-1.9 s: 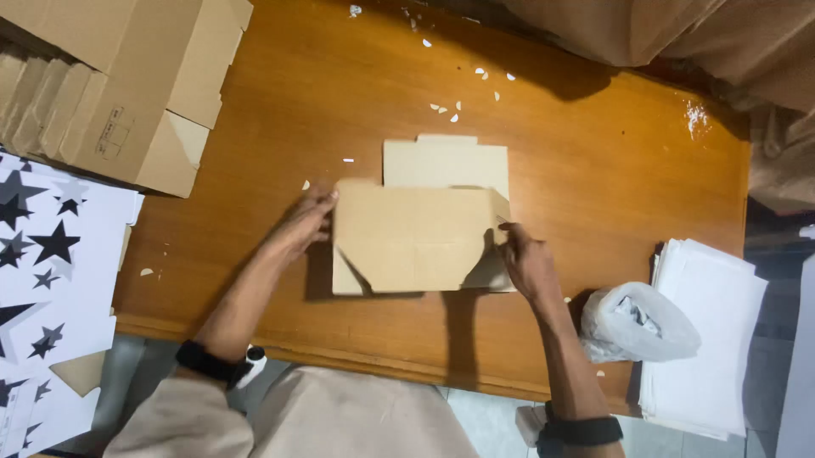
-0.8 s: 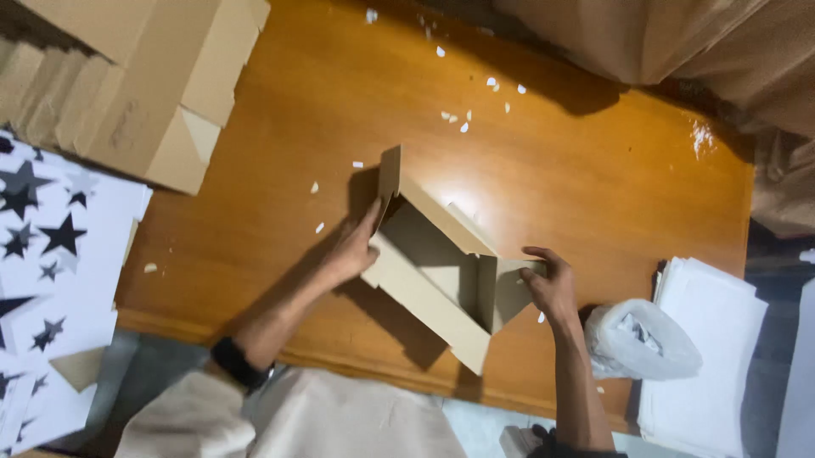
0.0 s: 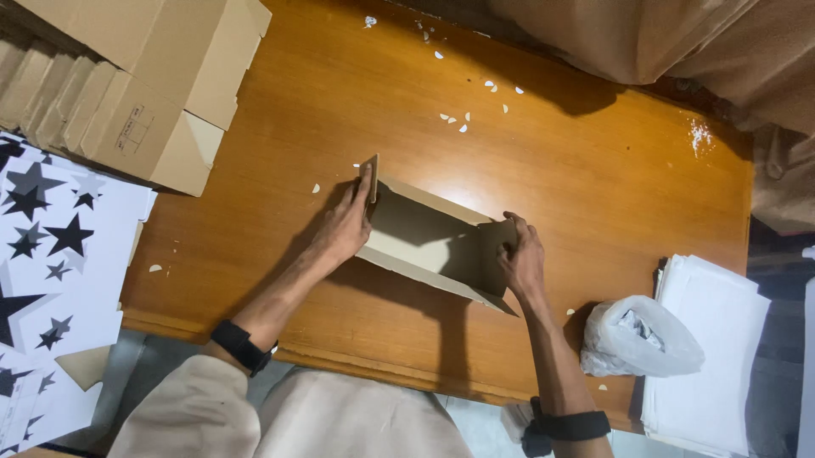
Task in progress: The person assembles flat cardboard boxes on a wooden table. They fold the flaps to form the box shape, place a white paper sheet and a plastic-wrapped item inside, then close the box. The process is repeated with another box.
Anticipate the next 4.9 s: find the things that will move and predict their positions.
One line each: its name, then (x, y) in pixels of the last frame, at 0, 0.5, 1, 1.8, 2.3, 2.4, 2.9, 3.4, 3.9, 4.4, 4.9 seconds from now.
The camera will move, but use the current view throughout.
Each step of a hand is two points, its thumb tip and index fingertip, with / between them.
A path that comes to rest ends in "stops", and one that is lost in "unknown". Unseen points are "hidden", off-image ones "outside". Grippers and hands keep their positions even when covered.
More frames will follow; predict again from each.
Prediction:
left hand: (365, 223)/(362, 164) (381, 242)/(382, 192) (364, 225)/(347, 170) (351, 222)/(331, 180) (348, 224)/(328, 174) (352, 218)/(338, 174) (364, 234)/(365, 188) (380, 249)/(386, 227) (375, 245)/(368, 194) (400, 242)/(403, 205) (419, 255)/(429, 234)
right hand: (505, 246)/(508, 213) (485, 268)/(498, 211) (494, 260)/(531, 214) (474, 276)/(481, 239) (486, 286)/(486, 236) (489, 264)/(489, 241) (484, 256)/(508, 208) (493, 246)/(508, 210) (517, 255)/(585, 227) (508, 260)/(522, 240) (486, 265)/(509, 240)

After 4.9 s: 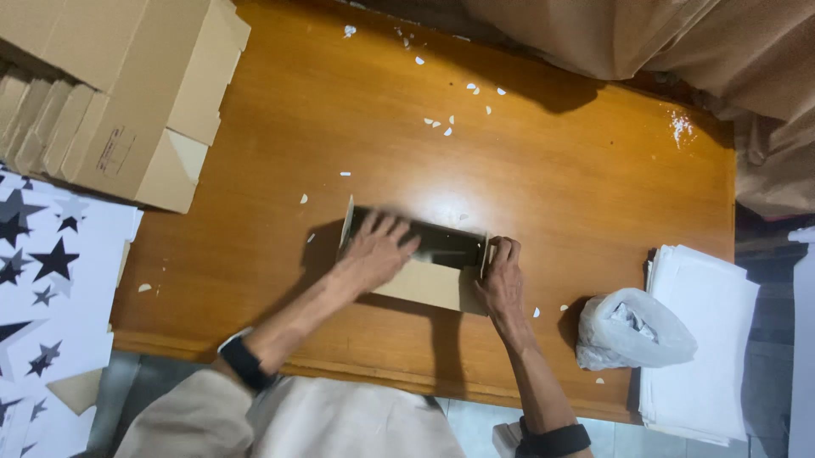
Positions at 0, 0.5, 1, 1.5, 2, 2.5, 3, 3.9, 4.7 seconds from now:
brown cardboard box: (423, 263) (414, 250) (413, 257) (404, 263) (402, 266) (400, 270) (407, 264) (406, 238) (400, 246)
left hand: (406, 259)/(415, 238) (407, 293)/(413, 264) (421, 281)/(412, 258) (355, 279)/(356, 256) (358, 271)/(360, 260) (358, 262)/(350, 206) (356, 263)/(330, 217) (345, 249)/(322, 234) (305, 258)/(306, 253)
right hand: (474, 265)/(495, 240) (461, 268)/(472, 233) (445, 300)/(453, 268) (391, 285)/(397, 247) (386, 296)/(395, 266) (438, 267)/(446, 247) (412, 276)/(419, 264) (459, 291)/(482, 261) (374, 298)/(375, 289)

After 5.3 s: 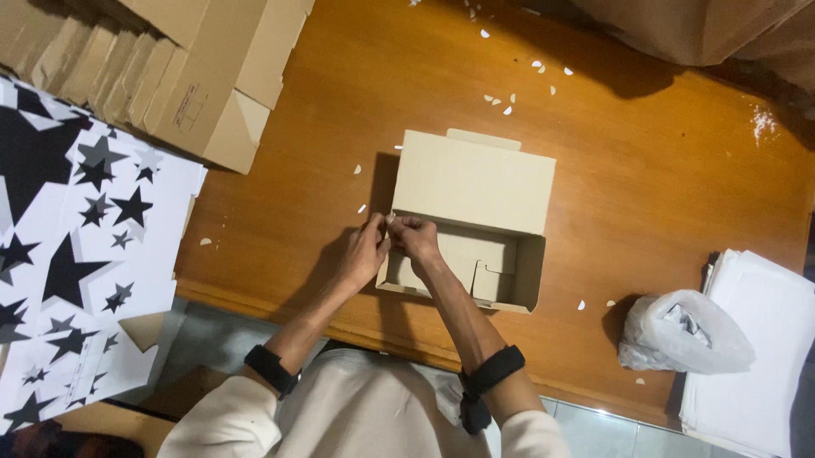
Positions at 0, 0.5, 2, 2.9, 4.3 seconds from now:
brown cardboard box: (470, 226) (472, 231) (470, 225) (463, 218) (447, 222)
left hand: (388, 241)/(380, 219) (389, 238)/(382, 227) (490, 294)/(484, 276) (509, 312)/(511, 298) (666, 424)/(672, 403)
right hand: (391, 220)/(389, 229) (407, 212)/(401, 232) (533, 268)/(548, 266) (523, 261)/(534, 263) (728, 416)/(779, 424)

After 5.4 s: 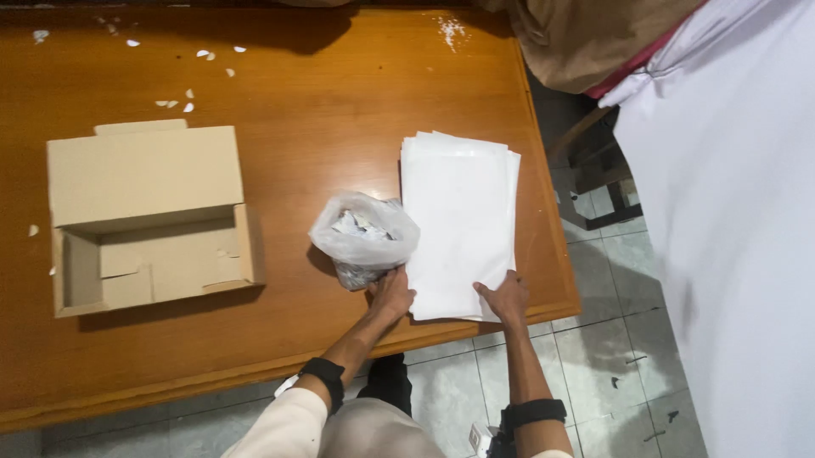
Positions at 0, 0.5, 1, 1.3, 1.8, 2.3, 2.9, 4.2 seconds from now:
stack of white paper: (460, 226) (423, 216) (401, 200) stops
white paper sheet: hidden (421, 221) (435, 185) (317, 182) (111, 139) (163, 170) (93, 203) (144, 248)
plastic bag of small packets: (364, 238) (364, 238) (364, 238) (364, 238) (324, 186) (303, 106) (319, 91) (319, 91)
left hand: (414, 292)/(402, 259) (387, 278)/(379, 267) (391, 253)/(361, 232) (310, 194)/(311, 183) (142, 170)/(152, 165) (178, 191)/(187, 180) (128, 243)/(105, 241) (133, 272)/(146, 274)
right hand: (474, 286)/(507, 274) (478, 254)/(484, 256) (472, 217)/(460, 215) (404, 167)/(388, 165) (331, 174)/(329, 156) (310, 99)/(322, 81) (198, 220)/(229, 223) (213, 269)/(192, 261)

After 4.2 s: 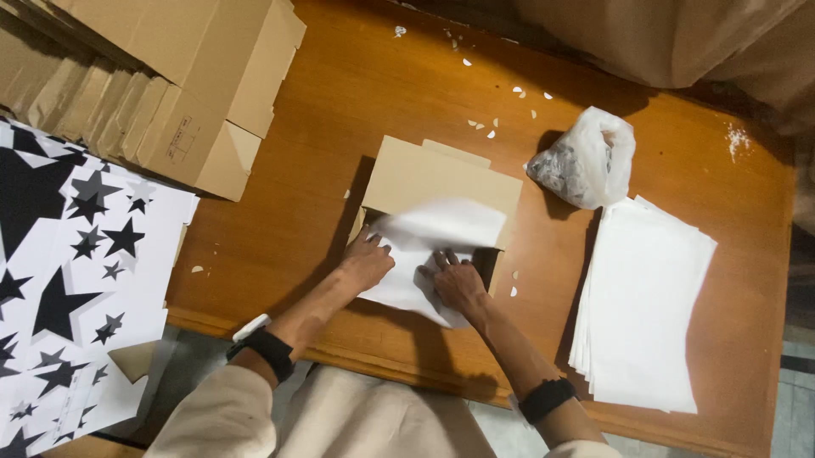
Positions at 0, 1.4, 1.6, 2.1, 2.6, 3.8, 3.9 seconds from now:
white paper sheet: (423, 258) (419, 264) (426, 261) (444, 248) stops
plastic bag of small packets: (586, 160) (586, 160) (586, 160) (586, 160) (569, 170) (560, 259) (560, 259)
small white packet: hidden hidden hidden hidden hidden (485, 245) (439, 255)
left hand: (378, 261)/(381, 265) (354, 280)/(408, 247) (392, 252)/(414, 246) (456, 248)/(463, 225) (538, 243)/(546, 214) (432, 274)/(447, 254) (402, 274)/(410, 254)
right hand: (439, 285)/(422, 270) (459, 279)/(430, 254) (458, 269)/(454, 260) (555, 229)/(560, 225) (556, 227)/(561, 216) (500, 251)/(499, 232) (458, 252)/(455, 236)

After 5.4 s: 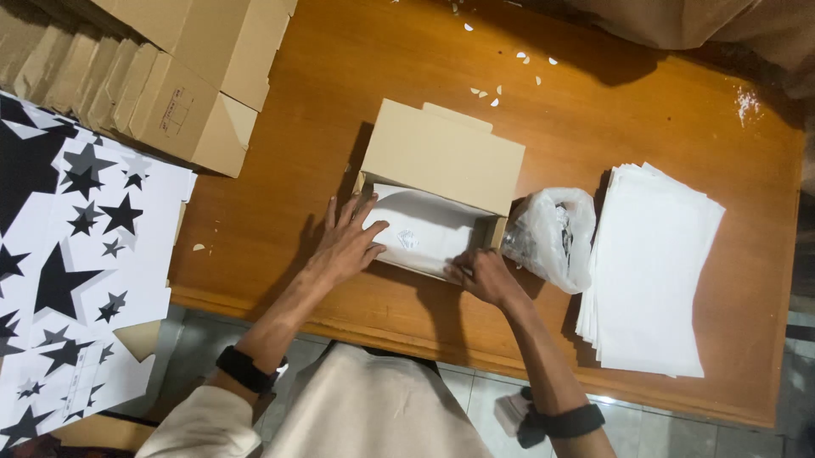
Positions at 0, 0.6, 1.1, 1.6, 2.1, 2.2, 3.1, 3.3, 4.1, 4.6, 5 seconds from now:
brown cardboard box: (433, 196) (438, 197) (438, 197) (425, 200) (422, 223) (422, 226) (430, 217) (433, 214) (412, 202) (353, 130) (309, 62)
left hand: (384, 252)/(387, 223) (396, 214)/(406, 175) (403, 218)/(404, 189) (383, 161)/(359, 127) (342, 171)/(353, 171) (381, 229)/(370, 190) (403, 253)/(411, 201) (403, 249)/(408, 206) (362, 217)/(332, 176) (334, 191)/(313, 141) (303, 140)/(280, 90)
right hand: (448, 272)/(453, 266) (462, 232)/(480, 201) (468, 236)/(469, 223) (488, 200)/(524, 179) (519, 235)/(514, 206) (489, 247)/(493, 219) (439, 255)/(440, 247) (442, 258)/(438, 246) (448, 223)/(497, 189) (363, 183)/(384, 142) (313, 117)/(343, 81)

